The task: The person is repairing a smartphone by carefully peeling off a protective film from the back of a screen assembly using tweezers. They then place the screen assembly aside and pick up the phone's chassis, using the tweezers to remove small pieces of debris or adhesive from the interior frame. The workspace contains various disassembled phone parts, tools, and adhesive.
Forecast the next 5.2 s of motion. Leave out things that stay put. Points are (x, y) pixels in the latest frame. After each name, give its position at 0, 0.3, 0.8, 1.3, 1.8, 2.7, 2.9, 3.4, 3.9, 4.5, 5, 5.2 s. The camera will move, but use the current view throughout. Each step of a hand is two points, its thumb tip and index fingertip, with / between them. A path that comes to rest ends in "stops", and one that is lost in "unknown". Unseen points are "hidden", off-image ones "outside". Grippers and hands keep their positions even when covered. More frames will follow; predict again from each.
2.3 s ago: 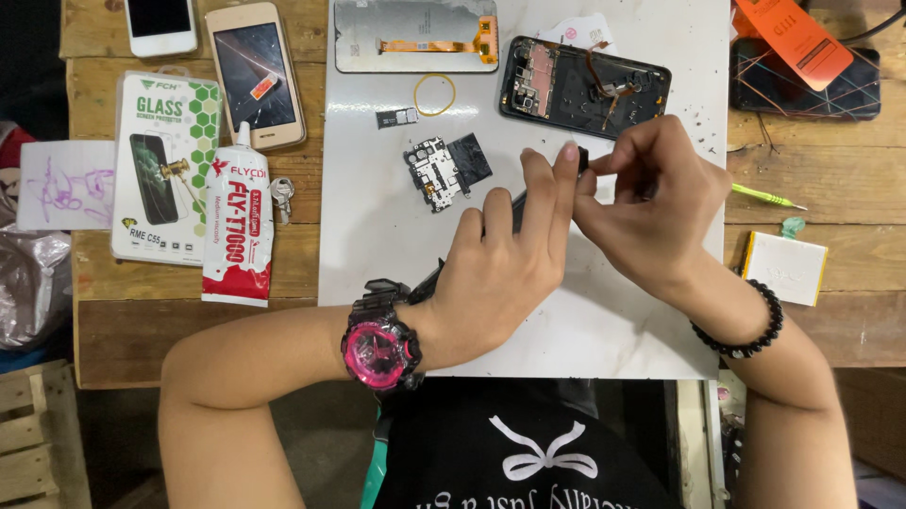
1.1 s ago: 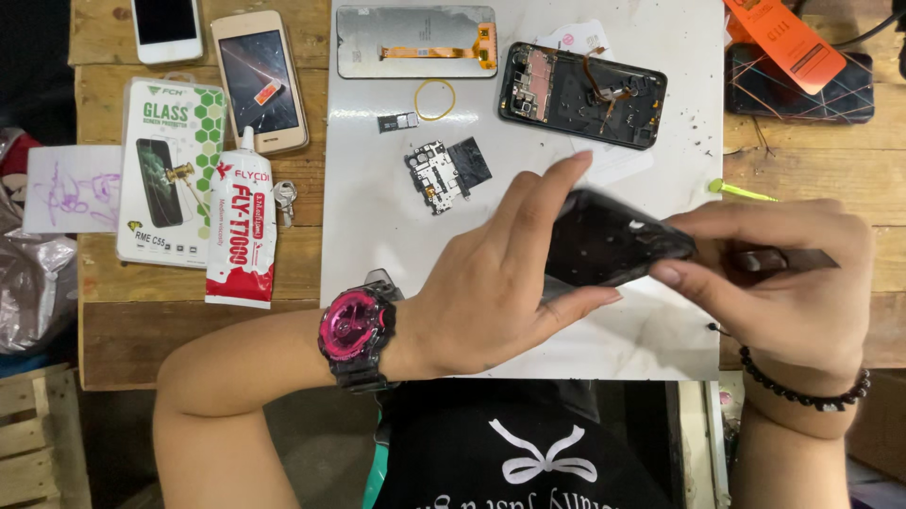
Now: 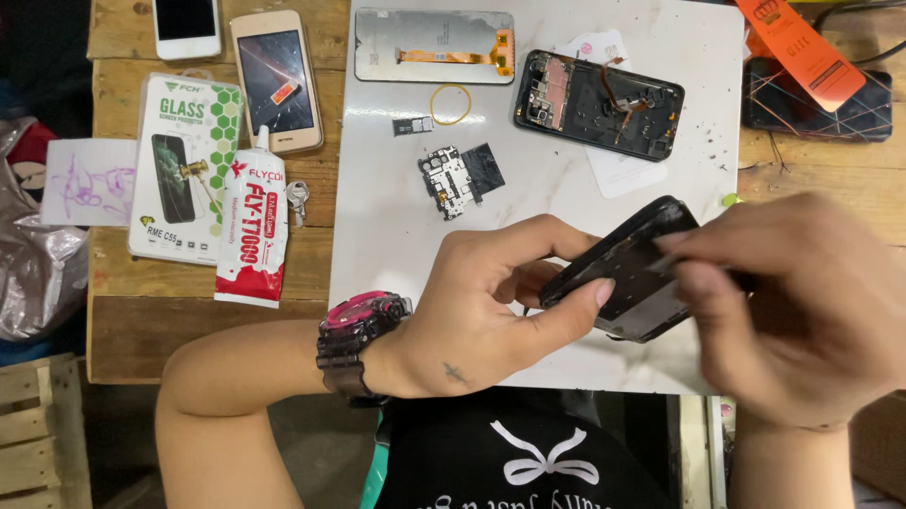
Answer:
black and gray phone frame: (626, 269) (627, 272) (631, 271) (628, 269) (636, 263) (608, 202) (601, 163) (583, 173) (546, 190) (539, 222) (566, 230) (578, 238)
metal tweezers tool: (701, 269) hidden hidden hidden hidden hidden (646, 324) (623, 335) (631, 340) (816, 163) (797, 187) (758, 193)
left hand: (603, 295)/(608, 268) (605, 312)/(611, 283) (604, 312)/(621, 272) (603, 309)/(617, 267) (610, 298)/(621, 257) (581, 208)/(595, 175) (575, 158)/(584, 131) (561, 167)/(572, 138) (517, 183)/(523, 162) (510, 219)/(512, 182) (553, 203)/(578, 150) (551, 190)/(580, 156)
right hand: (690, 250)/(704, 240) (648, 270)/(676, 249) (654, 274)/(675, 267) (634, 277)/(664, 269) (631, 288)/(651, 286) (646, 324)/(678, 279) (536, 383)/(532, 334) (530, 383)/(528, 368) (536, 378)/(540, 363) (715, 129)/(727, 119) (838, 125)/(832, 10) (685, 185)/(684, 149)

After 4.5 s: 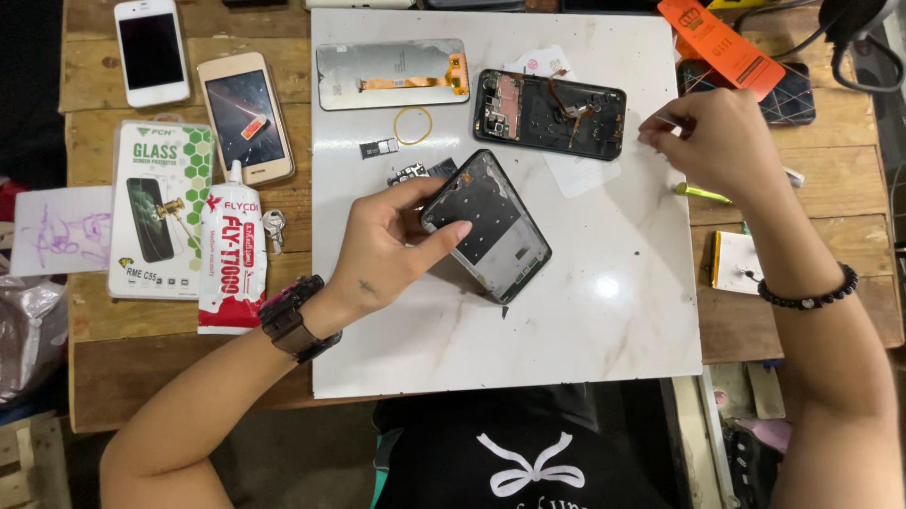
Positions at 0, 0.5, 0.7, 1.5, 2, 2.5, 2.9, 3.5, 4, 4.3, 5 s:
black and gray phone frame: (490, 228) (518, 234) (530, 241) (521, 253) stops
metal tweezers tool: (736, 156) (702, 172) (672, 181) (575, 210) stops
left hand: (462, 228)/(462, 194) (501, 210)/(519, 161) (498, 199)/(524, 166) (487, 182)/(508, 197) stops
right hand: (646, 134)/(655, 124) (718, 115)/(704, 23) (607, 180)/(604, 149) (506, 201)/(501, 190) (508, 204)/(503, 192) (508, 209)/(499, 196) (508, 207)/(499, 194) (508, 204)/(498, 193) (508, 206)/(499, 196) stops

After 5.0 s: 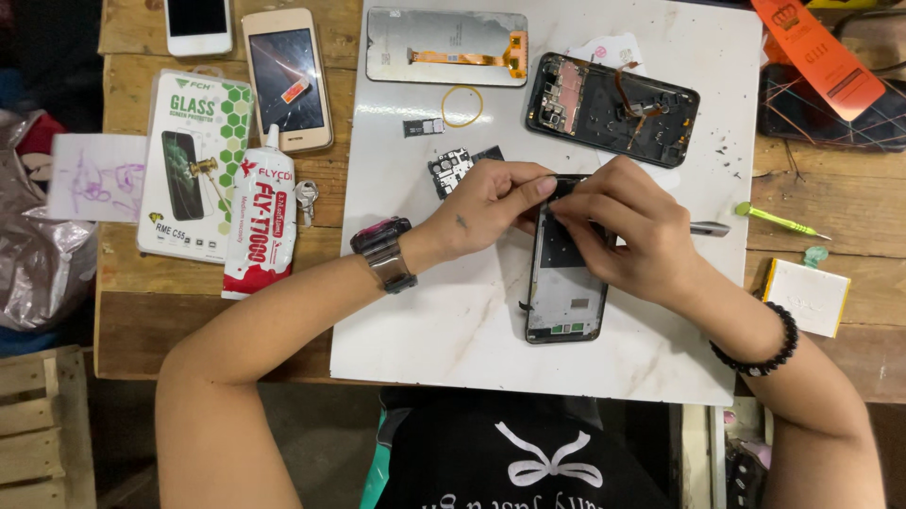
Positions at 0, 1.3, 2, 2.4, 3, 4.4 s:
black and gray phone frame: (568, 260) (564, 260) (563, 261) (567, 259) (562, 261) (588, 224)
metal tweezers tool: (647, 222) (644, 222) (646, 222) (646, 219) (646, 225) (676, 243)
left hand: (549, 183)/(565, 200) (547, 184)/(565, 194) (548, 184)/(564, 199) (546, 183)/(565, 198) (551, 184)/(562, 201) (552, 179)/(575, 154)
right hand: (568, 216)/(562, 205) (566, 219)/(559, 209) (562, 227)/(554, 217) (565, 224)/(558, 215) (564, 228)/(556, 219) (614, 206)/(626, 140)

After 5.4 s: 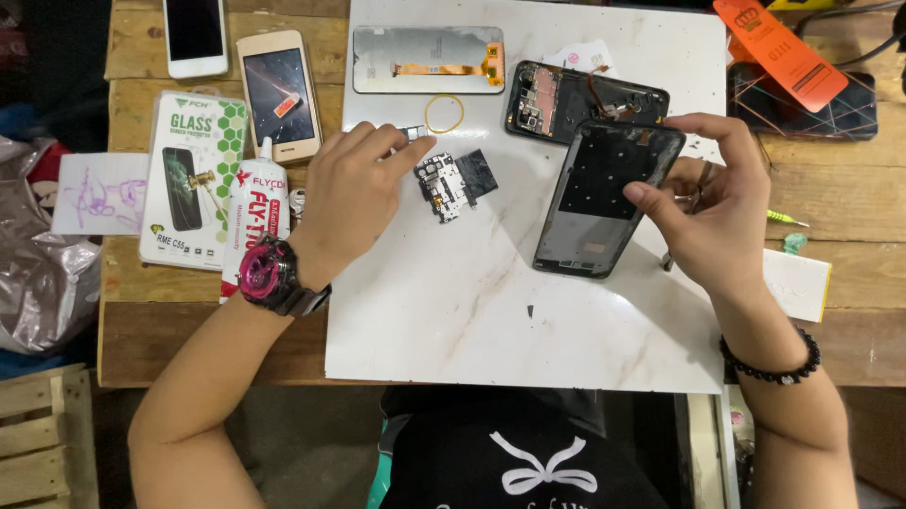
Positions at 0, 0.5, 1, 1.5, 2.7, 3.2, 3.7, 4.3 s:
black and gray phone frame: (603, 199) (546, 249) (554, 242) (545, 252) (547, 269) (537, 268) stops
metal tweezers tool: (679, 230) (619, 230) (626, 220) (624, 229) (658, 246) (598, 229) (602, 234) (602, 235)
left hand: (396, 163)/(429, 145) (502, 220)/(525, 198) (442, 208)/(448, 226) (488, 220)/(480, 230) (500, 206)/(519, 183) (504, 214)/(517, 200) stops
right hand: (633, 185)/(674, 133) (573, 232)/(597, 176) (580, 222)/(600, 166) (570, 235)/(588, 172) (588, 213)/(582, 202) (530, 238)/(519, 225) (530, 246)/(516, 234) (522, 249)/(518, 236)

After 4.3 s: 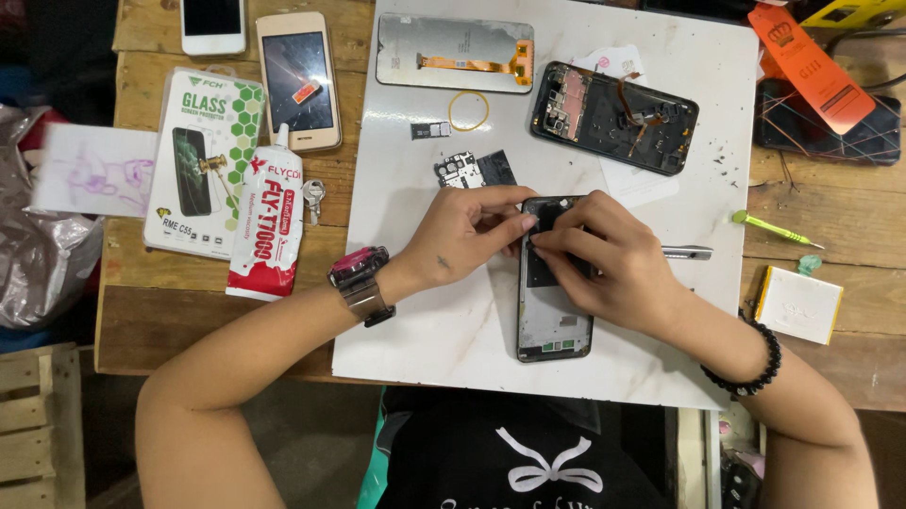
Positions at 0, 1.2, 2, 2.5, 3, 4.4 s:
metal tweezers tool: (630, 247) (638, 245) (634, 244) (634, 243) (636, 255) (765, 205)
right hand: (544, 255)/(542, 243) (548, 240)/(554, 234) (539, 248)/(547, 239) (537, 251)/(544, 245) (534, 267)/(546, 264) (651, 178)/(681, 157)

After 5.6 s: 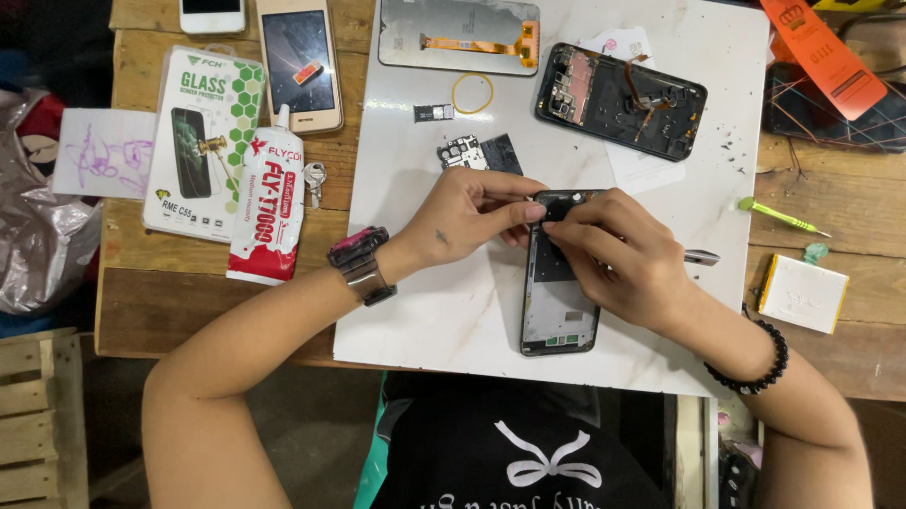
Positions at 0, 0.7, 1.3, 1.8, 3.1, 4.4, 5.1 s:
metal tweezers tool: (640, 246) (627, 232) (645, 218) (635, 219) stops
left hand: (536, 213)/(549, 194) (530, 206)/(538, 175) (485, 166)/(446, 178) (491, 191)/(481, 155) (523, 351)/(540, 182) stops
right hand: (566, 238)/(553, 227) (551, 230)/(541, 216) (570, 203)/(560, 192) (552, 202)/(548, 189) (553, 210)/(548, 197) stops

